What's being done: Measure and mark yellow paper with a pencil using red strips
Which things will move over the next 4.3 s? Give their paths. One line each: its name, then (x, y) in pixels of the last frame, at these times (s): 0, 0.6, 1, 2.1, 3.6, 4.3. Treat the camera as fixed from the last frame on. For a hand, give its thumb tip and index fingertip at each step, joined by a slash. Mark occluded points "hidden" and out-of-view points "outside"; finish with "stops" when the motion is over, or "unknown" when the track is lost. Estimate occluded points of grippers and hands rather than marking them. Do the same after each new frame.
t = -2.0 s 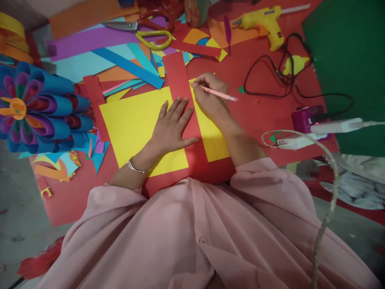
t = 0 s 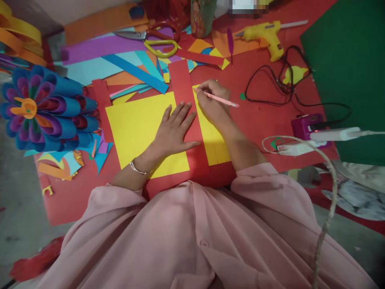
pink pencil: (220, 99) (221, 101) (215, 106) (212, 108) (236, 197) (234, 179)
right hand: (198, 85)/(198, 92) (199, 88)/(198, 91) (197, 93)/(194, 94) (196, 93)/(193, 95) (215, 174)/(211, 176) (212, 158)/(208, 159)

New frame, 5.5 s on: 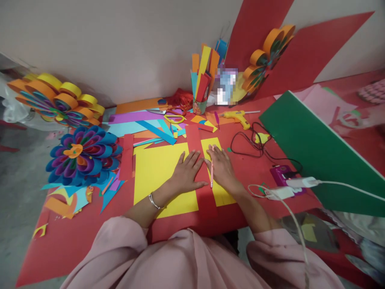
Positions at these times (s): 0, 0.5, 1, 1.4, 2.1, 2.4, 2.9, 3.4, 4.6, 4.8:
wide red paper strip: (199, 170) (191, 169) (192, 168) (192, 167) (191, 164) (191, 164) (191, 163) (191, 167) stops

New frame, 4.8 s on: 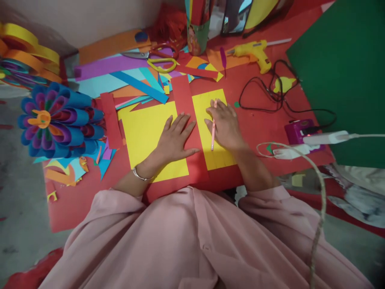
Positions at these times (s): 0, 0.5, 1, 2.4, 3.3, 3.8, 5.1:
pink pencil: (214, 126) (214, 125) (214, 128) (215, 111) (206, 116) (207, 115) (229, 198)
right hand: (207, 120)/(205, 111) (207, 120)/(204, 111) (207, 120)/(205, 112) (196, 100)/(195, 103) (195, 102)/(191, 104) (195, 101)/(191, 103) (211, 174)/(206, 172)

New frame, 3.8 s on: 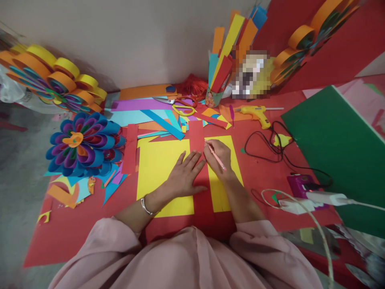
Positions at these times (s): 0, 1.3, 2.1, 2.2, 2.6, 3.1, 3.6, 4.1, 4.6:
pink pencil: (217, 157) (236, 251) (218, 181) (214, 169) (222, 169) stops
yellow paper sheet: (189, 175) (189, 175) (189, 175) (190, 173) (196, 174) stops
right hand: (208, 144)/(204, 144) (218, 218)/(213, 215) (212, 170)/(207, 164) (211, 161)/(207, 155) (216, 161)/(215, 156) stops

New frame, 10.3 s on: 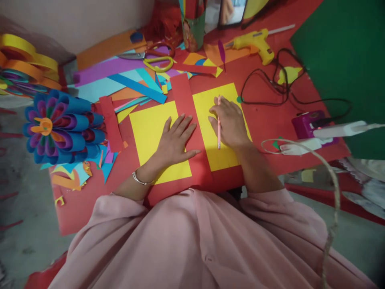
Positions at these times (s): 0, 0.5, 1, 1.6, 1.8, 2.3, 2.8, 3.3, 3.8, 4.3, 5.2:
pink pencil: (219, 123) (219, 122) (219, 126) (219, 125) (219, 126) (219, 125) (240, 118) (219, 109) (217, 109) (217, 110) (213, 113)
right hand: (211, 118)/(209, 113) (211, 117)/(208, 113) (210, 118)/(208, 113) (210, 118)/(209, 114) (210, 118)/(208, 114) (211, 118)/(208, 114) (216, 90)/(206, 87) (198, 94)/(197, 97) (197, 95)/(198, 100) (197, 98)/(198, 102) (196, 99)/(195, 104)

